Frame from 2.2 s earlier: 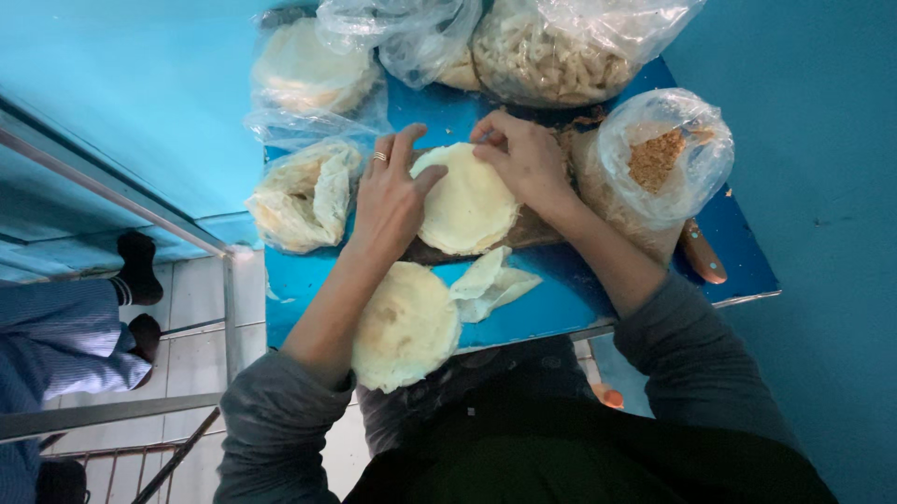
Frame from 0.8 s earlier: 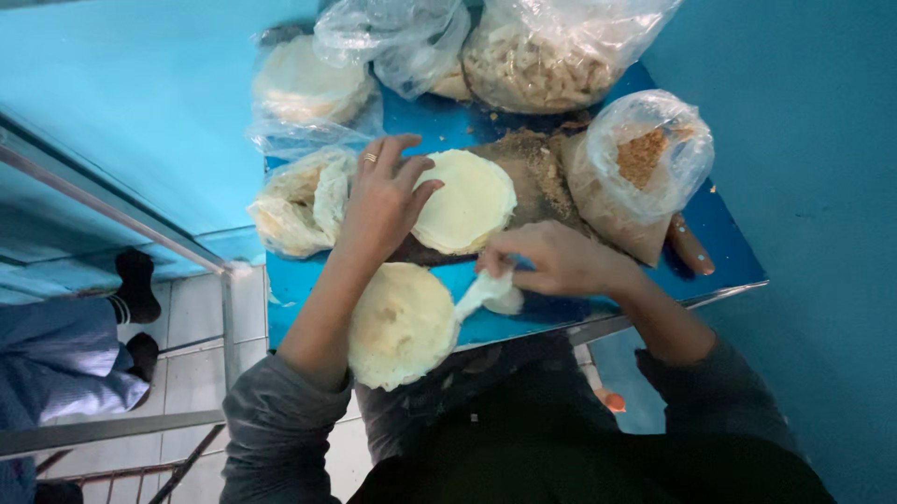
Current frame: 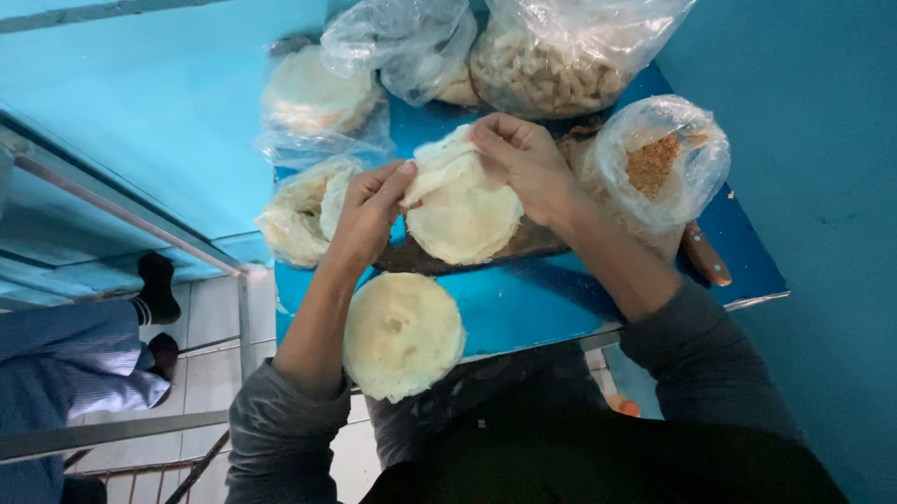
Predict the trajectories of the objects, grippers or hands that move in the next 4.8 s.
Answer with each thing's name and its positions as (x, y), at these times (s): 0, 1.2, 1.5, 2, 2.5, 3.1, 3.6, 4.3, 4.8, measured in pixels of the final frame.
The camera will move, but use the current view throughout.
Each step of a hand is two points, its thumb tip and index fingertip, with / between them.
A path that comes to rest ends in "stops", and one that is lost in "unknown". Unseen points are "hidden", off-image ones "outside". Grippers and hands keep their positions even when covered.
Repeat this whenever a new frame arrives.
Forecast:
thin pale round wrapper: (448, 168) (460, 203) (455, 202) (460, 170) (463, 195) (448, 183) (465, 143) (461, 204) (461, 204)
left hand: (407, 167)/(429, 172) (427, 227)/(438, 218) (416, 215)/(434, 199) (425, 192)/(427, 175) (424, 190)/(429, 150) (444, 213)/(435, 154) (419, 149)/(423, 146) (424, 252)/(438, 249) (438, 256)/(450, 238)
right hand: (476, 134)/(468, 139) (495, 213)/(490, 205) (487, 204)/(486, 197) (504, 123)/(500, 122) (486, 161)/(465, 151) (462, 197)/(468, 174) (499, 121)/(496, 114) (503, 233)/(502, 226) (509, 231)/(484, 210)

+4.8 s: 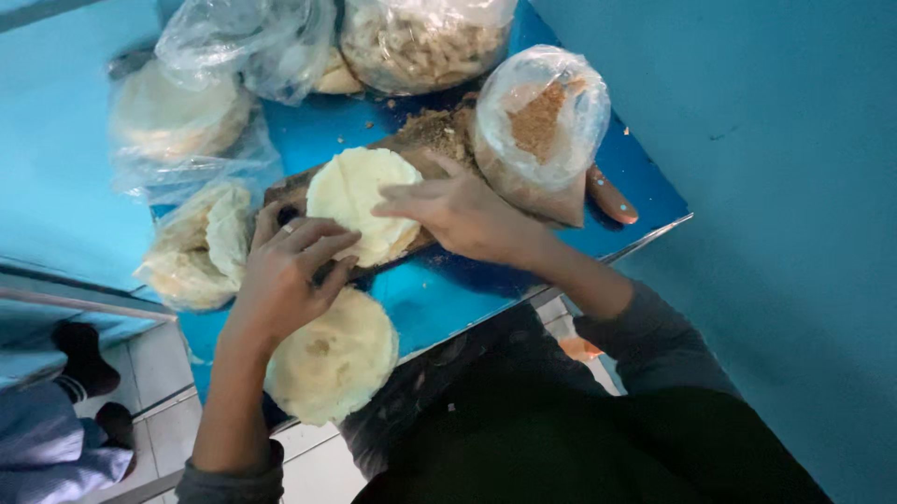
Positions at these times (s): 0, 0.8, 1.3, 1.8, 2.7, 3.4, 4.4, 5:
stack of browned round wrappers: (331, 354) (322, 348) (438, 189) (400, 307) (482, 242) (409, 226) (303, 334) (360, 301)
left hand: (346, 263)/(354, 242) (255, 369)/(254, 347) (229, 384)/(231, 367) (144, 450)/(137, 436) (208, 416)/(204, 404) (150, 411)/(142, 400) (69, 480)/(11, 487) (333, 339)/(366, 308)
right hand: (413, 220)/(380, 205) (372, 363)/(360, 355) (441, 177)/(420, 160) (418, 302)/(410, 284) (503, 245)/(470, 226) (439, 263)/(418, 258) (314, 326)/(300, 316) (388, 383)/(359, 367)

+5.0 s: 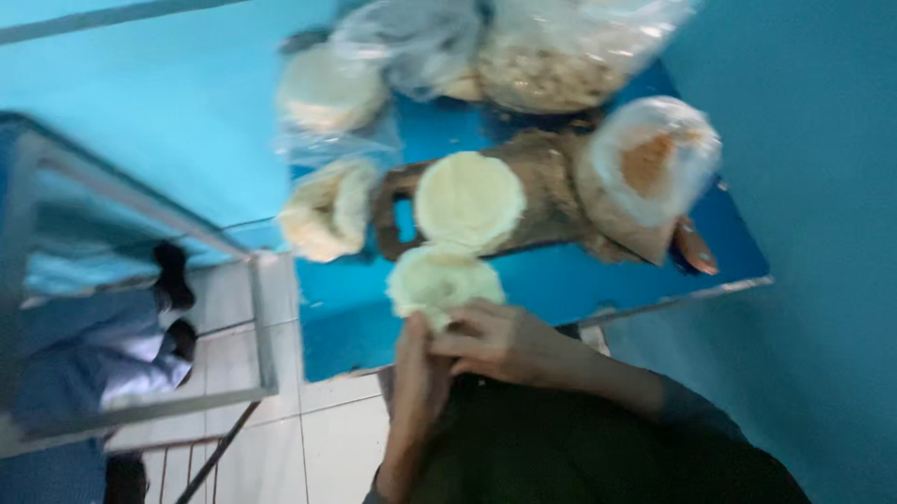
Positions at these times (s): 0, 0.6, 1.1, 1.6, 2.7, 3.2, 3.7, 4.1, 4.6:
stack of browned round wrappers: (443, 287) (440, 301) (448, 301) (449, 323) (358, 316) (363, 315) (383, 305) stops
thin pale round wrapper: hidden (453, 316) (472, 319) (466, 324) (484, 120) (467, 200) stops
left hand: (414, 313)/(444, 294) (459, 339)/(450, 314) (464, 338)/(461, 316) (463, 342)/(446, 315) (323, 331)/(326, 307) (329, 331)/(335, 306) (350, 319)/(358, 296) stops
right hand: (460, 359)/(442, 340) (473, 327)/(467, 293) (480, 333)/(473, 300) (477, 338)/(474, 301) (511, 171)/(491, 152) (495, 249)/(469, 224) (479, 182)/(490, 176) (494, 155)/(494, 140) (500, 254)/(487, 240)

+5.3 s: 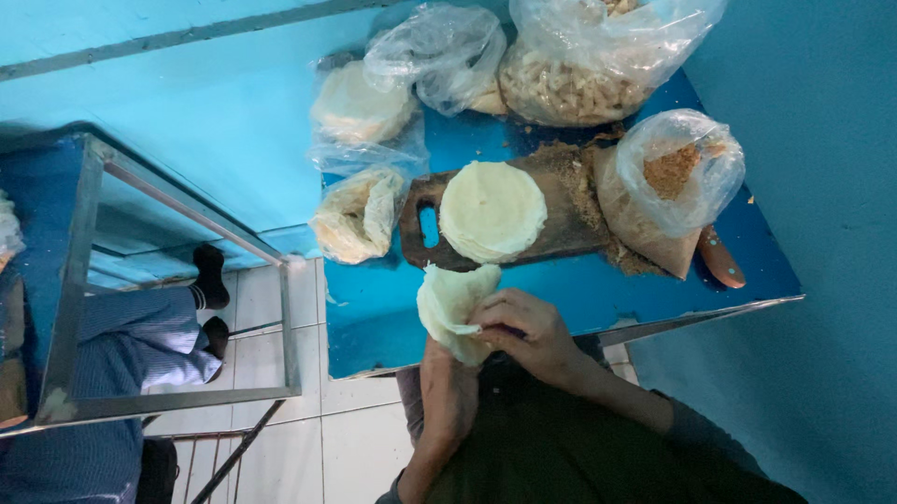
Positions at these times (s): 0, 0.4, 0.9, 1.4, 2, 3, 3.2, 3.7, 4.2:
stack of browned round wrappers: (457, 308) (473, 309) (485, 314) (481, 327) (491, 325) (374, 347) (376, 322) (382, 311) (400, 322)
thin pale round wrapper: hidden hidden hidden hidden (501, 313) (478, 206) (483, 210) (488, 212) (491, 213)
left hand: (442, 343)/(451, 307) (481, 344)/(477, 314) (476, 343)/(485, 315) (466, 348)/(473, 320) (488, 351)/(471, 325) (348, 351)/(353, 325) (346, 321)/(352, 298) (374, 304)/(336, 281) (452, 263)/(463, 226)
right hand: (480, 338)/(477, 325) (491, 341)/(486, 323) (493, 354)/(498, 342) (507, 345)/(509, 330) (510, 326)/(501, 299) (497, 241)/(479, 227) (512, 251)/(491, 234) (531, 247)/(503, 226) (523, 191)/(518, 176)

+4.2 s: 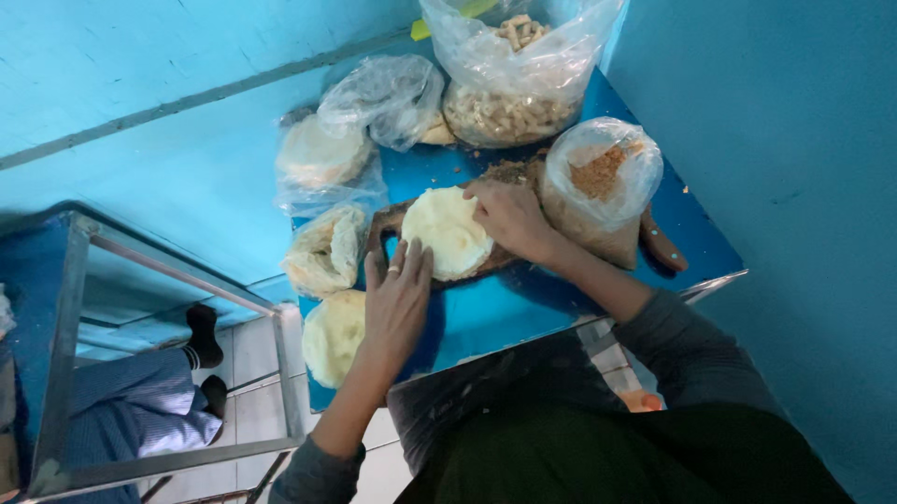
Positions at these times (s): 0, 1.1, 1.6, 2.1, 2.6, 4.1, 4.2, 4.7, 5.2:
wooden-handled knife: (660, 244) (655, 224) (724, 171) (607, 189) (486, 187) (627, 195) (623, 194) (636, 213) (684, 261)
left hand: (416, 283)/(422, 247) (427, 251)/(435, 235) (484, 293)/(485, 275) (581, 226)/(586, 213) (325, 224)/(331, 217) (600, 224)/(614, 220) (603, 221)/(618, 217) (602, 210)/(620, 208) (605, 207)/(624, 203)
right hand: (475, 209)/(468, 196) (672, 251)/(676, 208) (747, 261)/(745, 241) (661, 252)/(646, 222) (565, 230)/(534, 213) (679, 257)/(671, 233) (675, 256)/(666, 231) (697, 273)/(682, 249) (751, 317)/(734, 296)

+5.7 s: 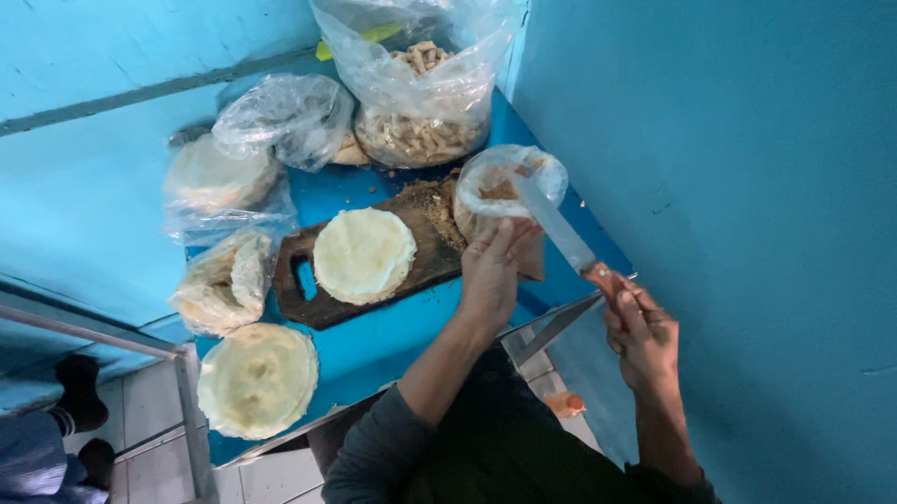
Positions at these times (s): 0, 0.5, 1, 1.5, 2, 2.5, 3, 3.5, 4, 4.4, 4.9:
wooden-handled knife: (566, 242) (585, 265) (665, 248) (500, 247) (413, 245) (380, 242) (379, 251) stops
left hand: (506, 221)/(522, 213) (507, 222)/(524, 219) (516, 230)/(526, 221) (393, 290)/(389, 271) (407, 309)/(393, 275) (393, 324)/(378, 280) (322, 277)/(319, 242) (330, 257)/(362, 200) (327, 268)/(367, 206) (326, 271)/(363, 200) (329, 268)/(345, 173)
right hand: (628, 296)/(613, 280) (645, 316)/(629, 303) (702, 319)/(686, 294) (571, 302)/(549, 264) (463, 294)/(461, 255) (422, 287)/(415, 247) (425, 305)/(413, 261) (424, 303)/(411, 262) (432, 301)/(421, 258) (428, 304)/(416, 259) (432, 309)/(422, 264)

